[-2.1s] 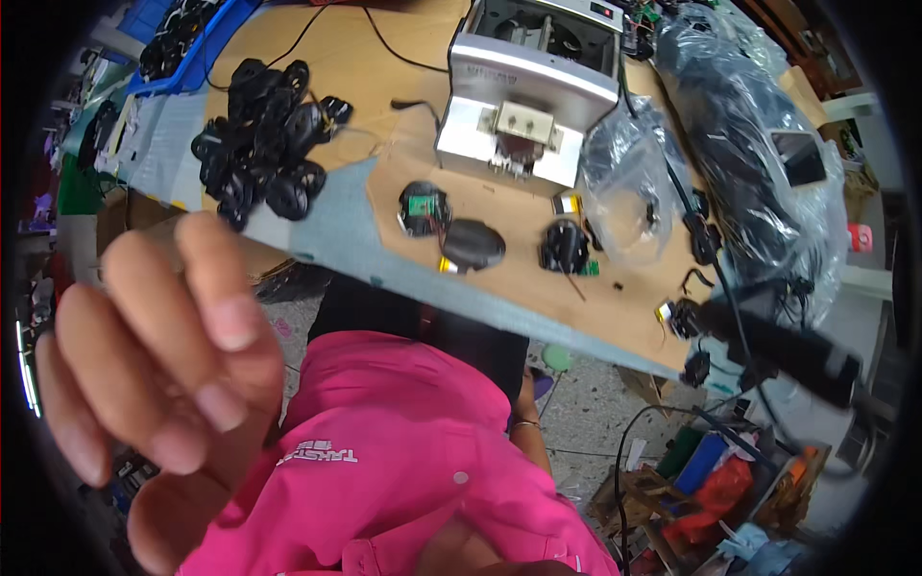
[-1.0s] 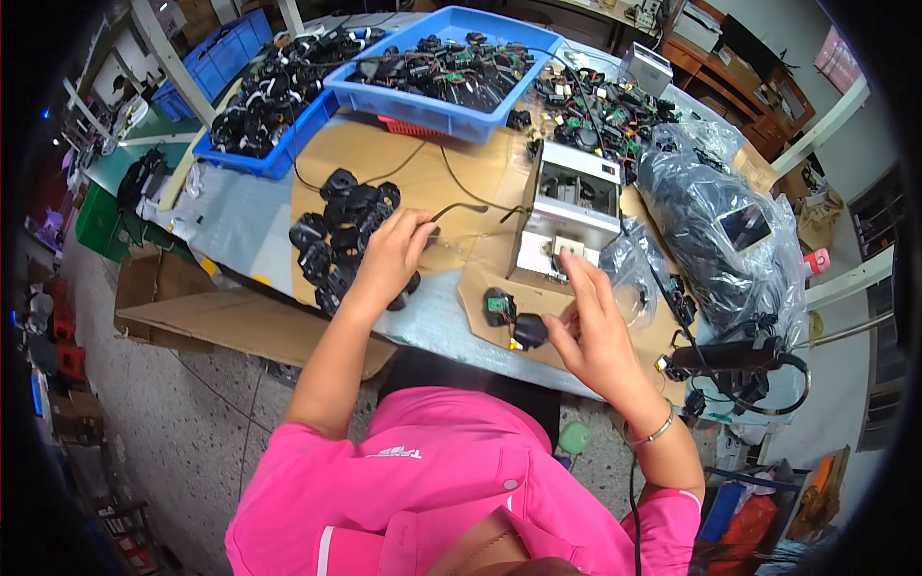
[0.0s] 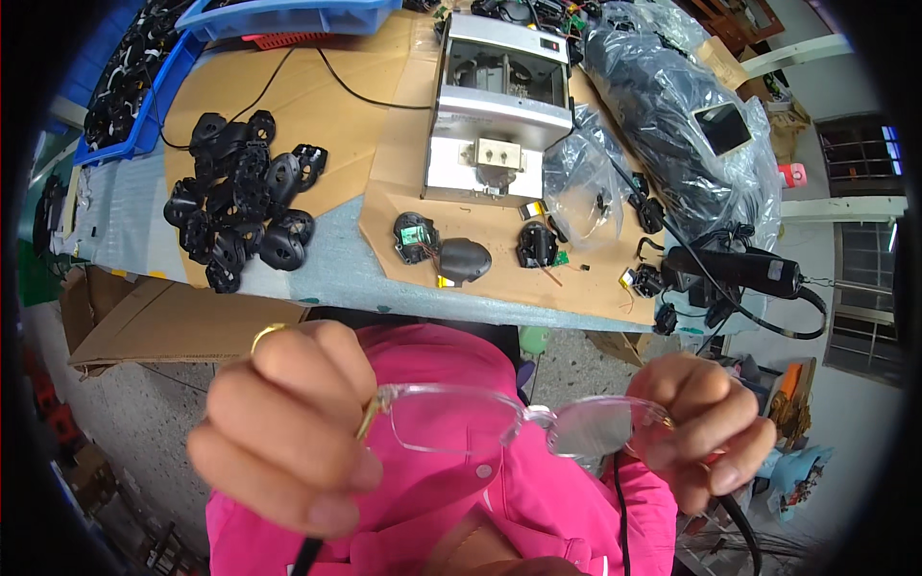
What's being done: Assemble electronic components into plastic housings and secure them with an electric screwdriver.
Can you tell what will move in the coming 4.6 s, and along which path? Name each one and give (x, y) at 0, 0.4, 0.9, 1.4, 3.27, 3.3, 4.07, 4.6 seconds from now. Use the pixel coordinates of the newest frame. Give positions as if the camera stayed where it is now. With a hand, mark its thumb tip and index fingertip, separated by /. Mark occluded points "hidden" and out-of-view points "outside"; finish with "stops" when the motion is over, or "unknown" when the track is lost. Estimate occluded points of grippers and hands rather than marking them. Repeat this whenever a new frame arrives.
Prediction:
clear-framed eyeglasses: (533, 419) (718, 518) hidden hidden hidden hidden hidden hidden
black housing assembly with green circuit board and wired battery: (421, 240) (421, 240) (421, 240) (421, 240) (466, 249) (467, 249) (471, 252) (477, 254)
left hand: (371, 509)/(322, 495) (436, 497)/(391, 496) (403, 448)/(338, 395) (420, 279)/(404, 201) (455, 250)/(456, 218) (456, 252)/(457, 219) (459, 254)/(459, 224) (460, 252)/(466, 222)
right hand: (648, 504)/(700, 481) (756, 515)/(759, 518) (737, 544)/(820, 519) (618, 328)/(630, 306) (480, 273)/(486, 230) (481, 272)/(486, 231) (476, 293)/(482, 235) (500, 277)/(502, 250)

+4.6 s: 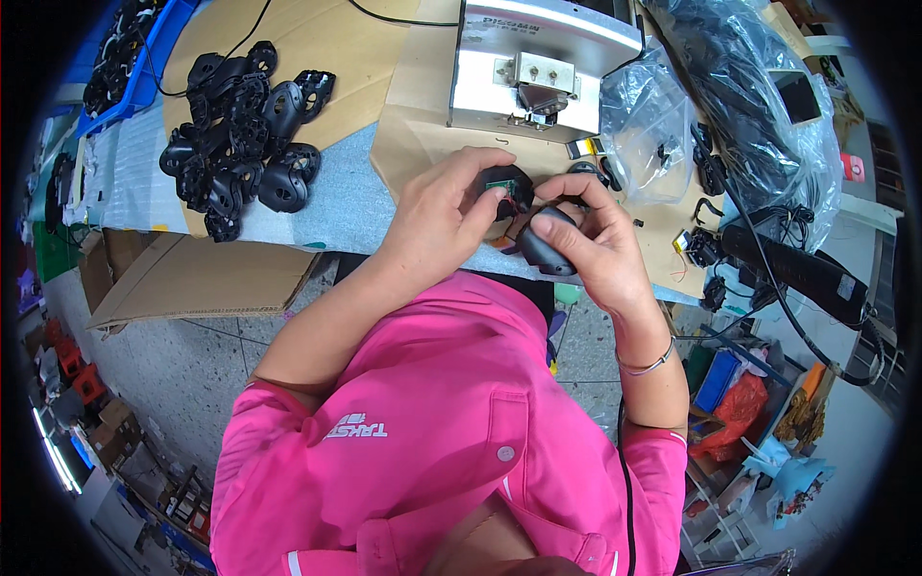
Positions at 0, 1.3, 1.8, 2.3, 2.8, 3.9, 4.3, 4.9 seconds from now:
black housing assembly with green circuit board and wired battery: (511, 197) (581, 166) (572, 205) (543, 236) (529, 204) (507, 206) (488, 200) (469, 190)
left hand: (491, 193)/(501, 159) (550, 136)/(654, 116) (534, 196)/(581, 161) (533, 226)/(546, 180) (518, 198)/(521, 157) (492, 207)/(496, 195) (468, 225)/(490, 195) (455, 213)/(476, 183)
right hand: (537, 226)/(542, 195) (599, 208)/(558, 146) (624, 286)/(611, 245) (583, 160)/(578, 132) (539, 252)/(571, 200) (671, 276)/(675, 261) (711, 308)/(717, 301) (669, 282)/(688, 260)

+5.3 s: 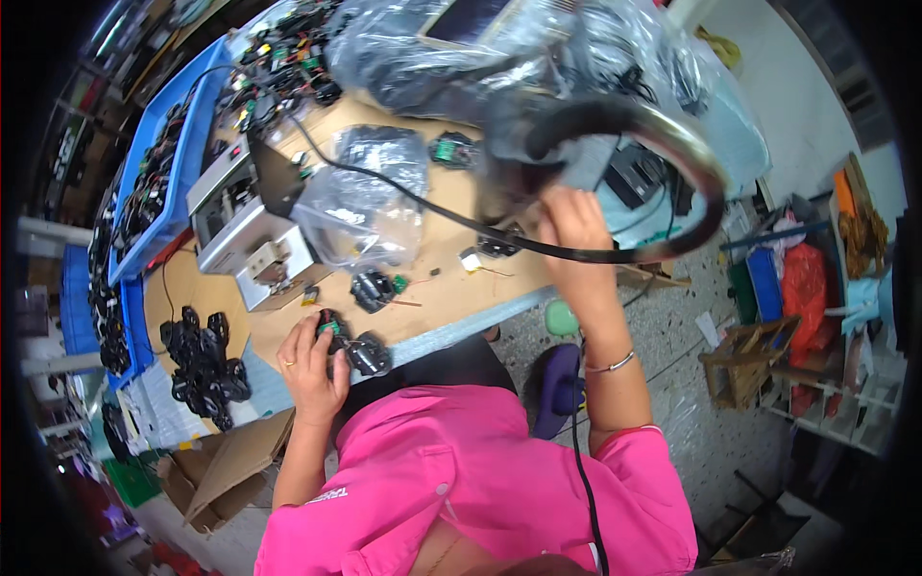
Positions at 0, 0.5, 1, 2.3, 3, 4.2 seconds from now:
black housing assembly with green circuit board: (461, 151) (474, 156) (493, 163) (497, 162) (472, 159) (488, 168)
right hand: (551, 225)/(548, 195) (500, 187)/(496, 138) (522, 194)/(519, 139) (533, 183)/(526, 141) (528, 247)/(535, 187) (497, 192)/(512, 163)

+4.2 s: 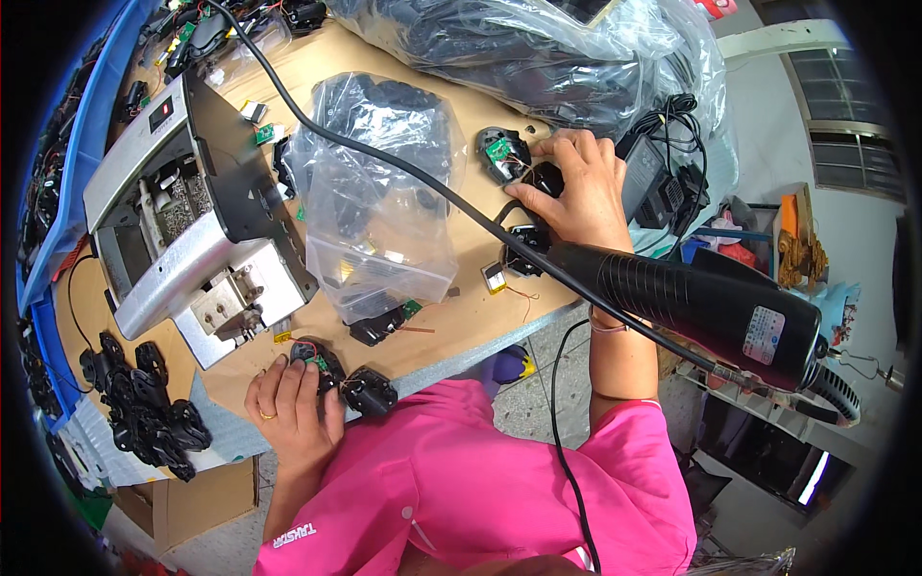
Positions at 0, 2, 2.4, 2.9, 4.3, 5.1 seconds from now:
black housing assembly with green circuit board and wired battery: (320, 364) (324, 344) (327, 344) (330, 343) (329, 344) (339, 343)
black electric screwdriver: (691, 307) (806, 360) (894, 298) (862, 270) (799, 191) hidden
black power cable with adapter: (353, 144) (353, 144) (353, 144) (353, 144) (353, 144) (286, 20)
left hand: (329, 392)/(312, 369) (329, 370)/(311, 353) unknown
right hand: (520, 190)/(542, 159) (732, 326)/(760, 271) (858, 230)/(853, 207) (855, 233)/(860, 243) (723, 109)/(738, 72) (331, 38)/(322, 21)

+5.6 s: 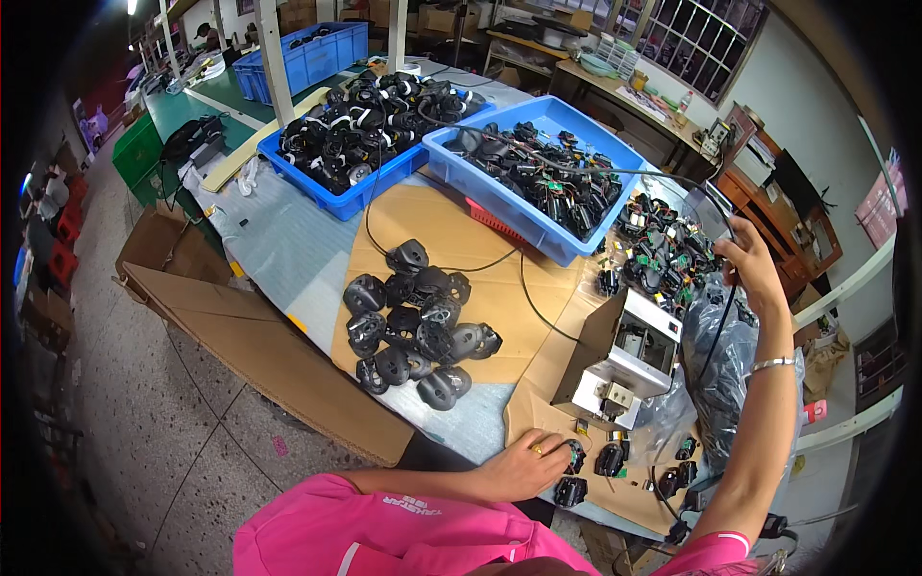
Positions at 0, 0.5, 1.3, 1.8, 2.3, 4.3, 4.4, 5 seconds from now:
black housing assembly with green circuit board and wired battery: (573, 459) (579, 464) (582, 466) (574, 466) (561, 458) (558, 450) stops
black electric screwdriver: (764, 524) (764, 524) (764, 524) (764, 524) (764, 524) (764, 524) (764, 524) (789, 548)
black power cable with adapter: (728, 223) (552, 140) (567, 48) (836, 100) (857, 245) (800, 494) (781, 458) (781, 458)
left hand: (557, 475)/(562, 459) (560, 475)/(568, 460) (565, 476)/(570, 465) (553, 482)/(563, 470) (547, 474)/(563, 461) (537, 463)/(556, 448) stops
right hand: (722, 242)/(723, 227) (542, 145)/(546, 139) (555, 54)/(565, 55) (834, 104)/(841, 115) (884, 265)/(883, 260) (760, 549)/(770, 545) (747, 553)/(760, 546) (734, 547)/(746, 558)

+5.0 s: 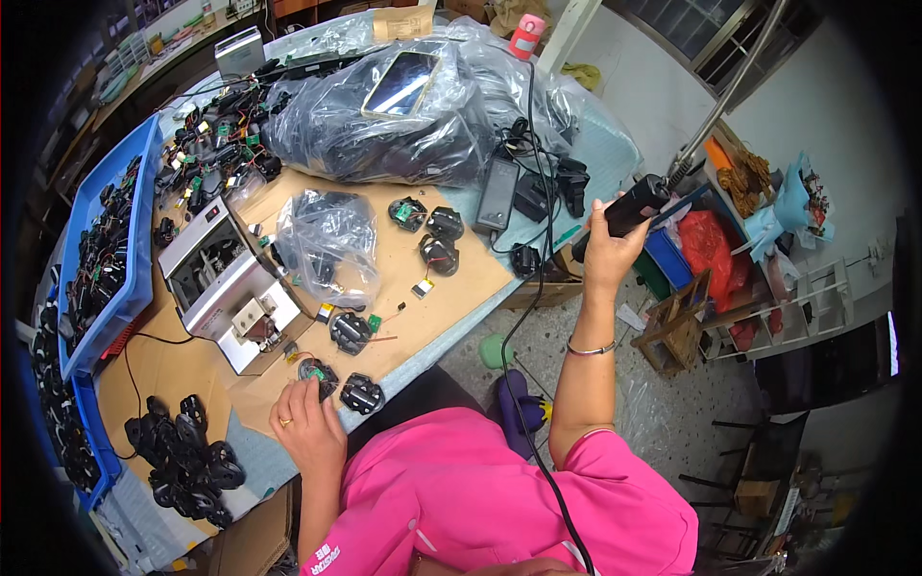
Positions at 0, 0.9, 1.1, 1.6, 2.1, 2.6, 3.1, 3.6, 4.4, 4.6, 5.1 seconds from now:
black electric screwdriver: (624, 215) (478, 230) (472, 233) (359, 269) (303, 260) (264, 268) (300, 254) (270, 269) (284, 251) (275, 260) (250, 279)
left hand: (326, 402)/(312, 381) (329, 406)/(315, 385) (330, 402)/(316, 380) (345, 406)/(326, 386) (352, 403)/(330, 383) stops
right hand: (597, 202)/(629, 193) (463, 278)/(443, 188) (459, 301)/(401, 199) (278, 310)/(271, 206) (232, 297)/(226, 210) (214, 309)/(195, 239) (229, 295)/(218, 214) (216, 308)/(205, 237) (223, 291)/(212, 218) (221, 299)/(210, 227) (214, 320)/(189, 261)

